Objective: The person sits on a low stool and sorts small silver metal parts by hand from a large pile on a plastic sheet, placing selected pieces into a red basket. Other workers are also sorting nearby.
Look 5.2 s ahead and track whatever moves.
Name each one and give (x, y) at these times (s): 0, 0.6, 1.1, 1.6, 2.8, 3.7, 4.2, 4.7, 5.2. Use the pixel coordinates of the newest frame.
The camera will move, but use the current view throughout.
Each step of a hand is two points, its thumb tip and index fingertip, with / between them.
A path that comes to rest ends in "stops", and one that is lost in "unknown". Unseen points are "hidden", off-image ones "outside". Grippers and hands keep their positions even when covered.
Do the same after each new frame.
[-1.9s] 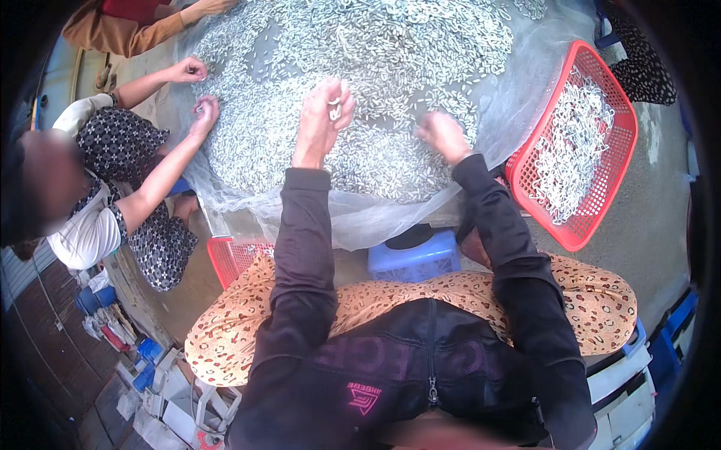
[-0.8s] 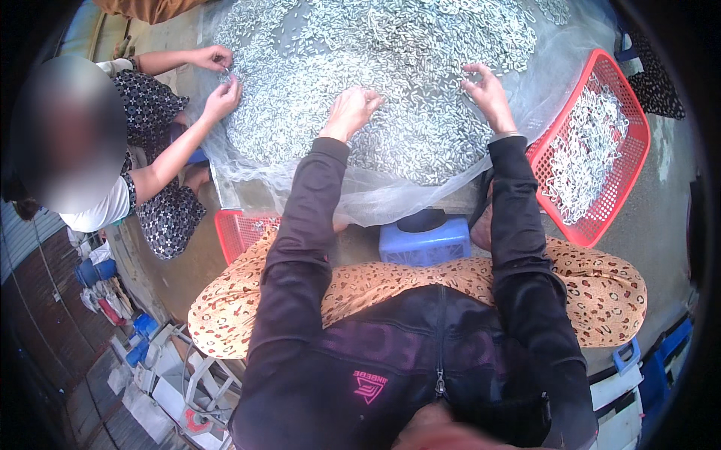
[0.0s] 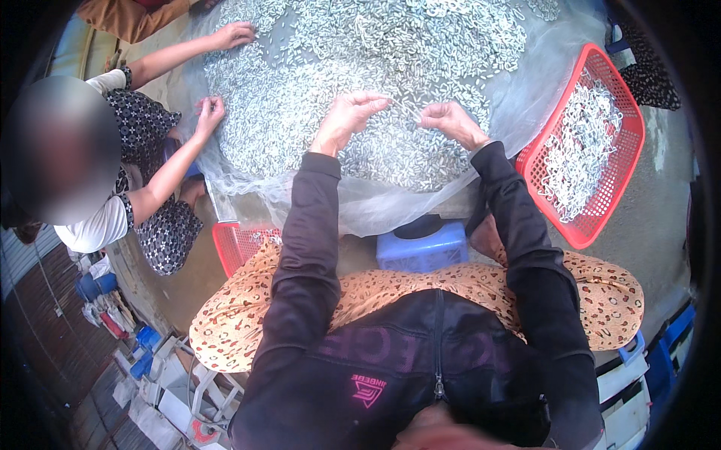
silver metal hook: (421, 120) (414, 97) (425, 101) (427, 103) (613, 156) hidden hidden hidden hidden
left hand: (385, 105)/(387, 105) (395, 91)/(397, 94) (404, 97)/(402, 90) (410, 97)/(407, 99) (364, 68)/(359, 56) (413, 109)/(417, 92) (381, 96)/(387, 82) (429, 109)/(427, 98) (392, 97)/(391, 94)
right hand: (421, 121)/(424, 125) (437, 101)/(420, 93) (441, 94)/(423, 92) (436, 101)/(433, 103) (611, 140)/(605, 147) (453, 126)/(438, 102) (454, 99)/(446, 86) (465, 106)/(466, 85) (437, 111)/(437, 107)

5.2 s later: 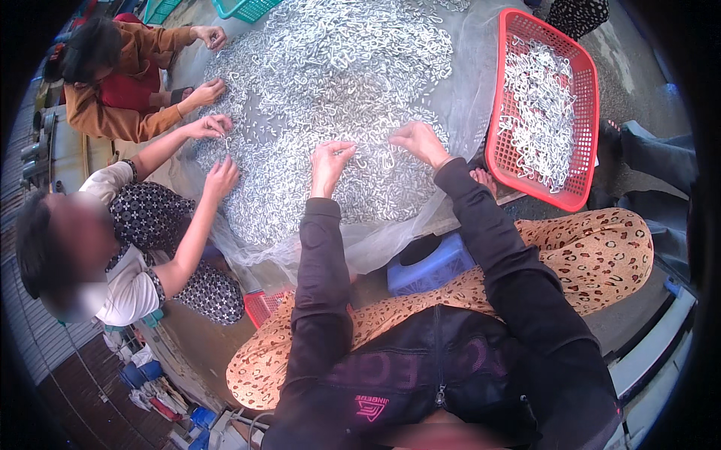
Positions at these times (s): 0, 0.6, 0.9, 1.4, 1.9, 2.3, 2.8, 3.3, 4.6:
silver metal hook: (373, 142) (387, 143) (396, 149) (409, 113) (420, 121) (419, 124) (401, 153) (388, 148) hidden
left hand: (354, 145)/(354, 142) (366, 144)/(368, 138) (362, 142)/(364, 138) (325, 143)/(328, 138) (385, 160)/(373, 159) (370, 156)/(362, 160) (367, 137)/(364, 143) (370, 147)/(367, 150) (360, 169)/(355, 164)
right hand: (397, 142)/(397, 138) (394, 135)/(384, 135) (390, 138)/(387, 141) (409, 100)/(403, 102) (424, 103)/(406, 105) (429, 103)/(399, 106) (388, 136)/(379, 143) (379, 133)/(364, 130) (387, 152)/(392, 144)

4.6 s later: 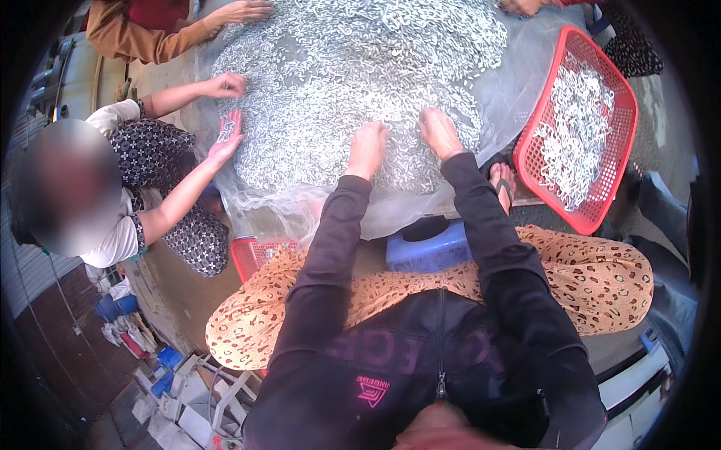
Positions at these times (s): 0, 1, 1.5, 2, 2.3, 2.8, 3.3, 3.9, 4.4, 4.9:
left hand: (385, 133)/(380, 127) (362, 116)/(368, 112) (365, 110)/(364, 117) (365, 118)/(361, 121) (355, 118)/(346, 123) (474, 85)/(463, 69) (368, 122)/(363, 113) (376, 115)/(379, 108) (413, 111)/(411, 106) (402, 113)/(399, 113)
right hand: (417, 123)/(424, 116) (510, 86)/(497, 73) (534, 118)/(545, 107) (499, 87)/(508, 74) (556, 97)/(562, 94) (491, 78)/(477, 67) (543, 108)/(543, 92) (416, 112)/(422, 111) (437, 97)/(436, 97) (430, 95)/(428, 98)

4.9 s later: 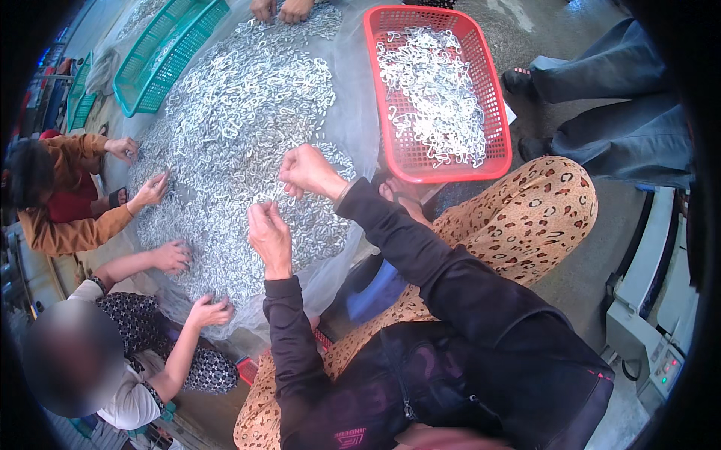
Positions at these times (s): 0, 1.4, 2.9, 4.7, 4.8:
silver metal hook: (270, 193) (278, 179) (261, 201) (269, 187) (268, 187)
left hand: (273, 206)/(270, 207) (290, 196)/(286, 195) (254, 211)/(253, 207) (269, 195)/(261, 198) (267, 196)/(259, 200)
right hand: (284, 176)/(285, 179) (273, 167)/(267, 161) (266, 191)/(262, 188) (263, 163)/(260, 155) (261, 165)/(259, 158)

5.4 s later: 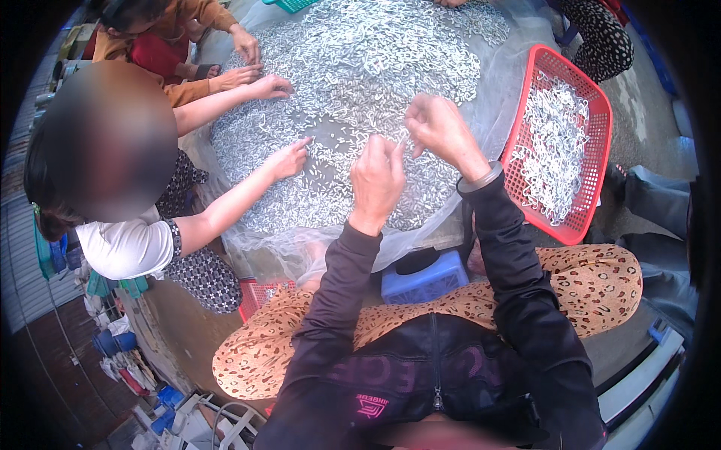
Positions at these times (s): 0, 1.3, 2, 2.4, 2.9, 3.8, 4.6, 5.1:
silver metal hook: (406, 139) hidden (462, 140) hidden hidden hidden hidden hidden
small bunch of silver metal hooks: hidden hidden hidden (343, 165) hidden hidden (367, 156) hidden
few silver metal hooks: hidden hidden hidden hidden (417, 144) (430, 132) (425, 149) (417, 141)
left hand: (402, 145)/(391, 150) (379, 155)/(367, 164) (405, 154)/(396, 148) (347, 148)/(345, 149) (379, 155)/(371, 152) (391, 141)/(385, 143) (380, 140)/(381, 139) (407, 171)/(397, 169)
right hand: (411, 120)/(411, 121) (415, 148)/(424, 155) (459, 121)/(450, 128) (401, 158)/(399, 149) (412, 153)/(418, 142) (428, 132)/(427, 135) (424, 135)/(418, 138) (422, 131)/(410, 125)

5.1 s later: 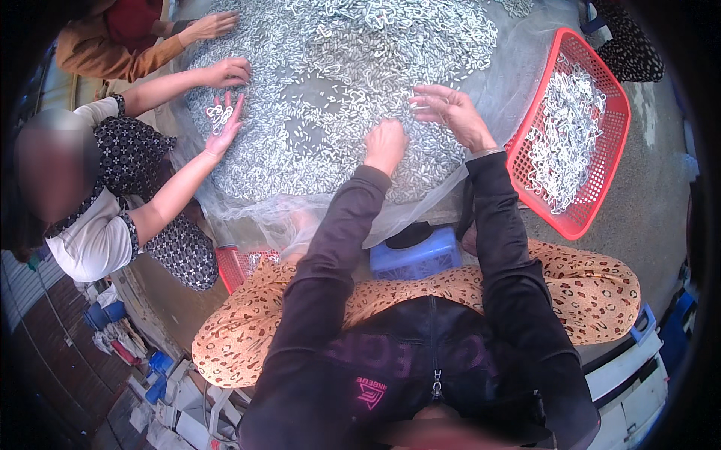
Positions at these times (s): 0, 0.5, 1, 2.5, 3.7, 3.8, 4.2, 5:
small bunch of silver metal hooks: hidden hidden hidden (308, 128) hidden hidden (337, 112) (339, 127)
few silver metal hooks: (421, 107) (422, 117) (421, 120) hidden (446, 102) (445, 103) (441, 105) (433, 112)
left hand: (405, 138)/(394, 134) (377, 115)/(367, 109) (394, 116)/(393, 120) (301, 111)/(304, 113) (420, 131)/(414, 126) (409, 125)/(404, 123) (337, 114)/(349, 99) (345, 100)/(350, 105)
right hand: (428, 96)/(414, 88) (418, 108)/(411, 103) (421, 112)/(422, 110) (405, 113)/(407, 105) (433, 78)/(434, 89) (417, 82)/(430, 92) (402, 110)/(404, 109) (424, 92)/(403, 88)

